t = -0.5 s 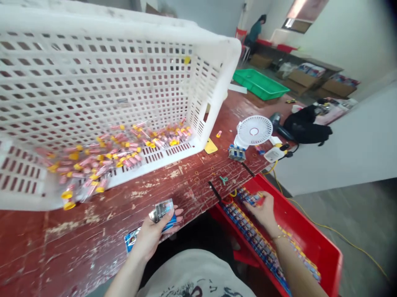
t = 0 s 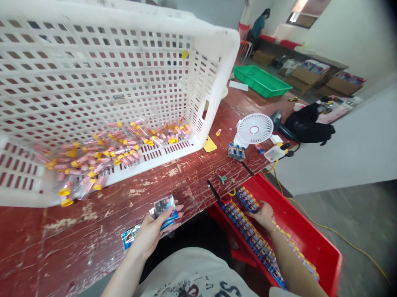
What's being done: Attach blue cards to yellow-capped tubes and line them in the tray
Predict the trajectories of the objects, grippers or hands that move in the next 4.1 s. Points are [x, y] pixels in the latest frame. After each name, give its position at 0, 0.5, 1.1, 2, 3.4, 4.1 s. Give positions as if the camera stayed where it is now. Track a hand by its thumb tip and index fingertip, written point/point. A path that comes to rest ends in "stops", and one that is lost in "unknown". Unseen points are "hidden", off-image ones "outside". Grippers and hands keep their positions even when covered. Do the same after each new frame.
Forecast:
stack of blue cards: [165, 210] [155, 218] [158, 213] [157, 216] [169, 212] [167, 213]
yellow-capped tube: hidden hidden [178, 173] [164, 198] [259, 212] [261, 216]
left hand: [175, 209]/[175, 203] [165, 214]/[166, 212] [166, 209]/[168, 206] [168, 211]/[171, 209] [180, 212]/[179, 210] [175, 211]/[178, 209]
right hand: [248, 212]/[261, 204] [176, 148]/[175, 143] [181, 173]/[188, 164] [166, 191]/[169, 187] [255, 215]/[264, 209] [255, 218]/[264, 210]

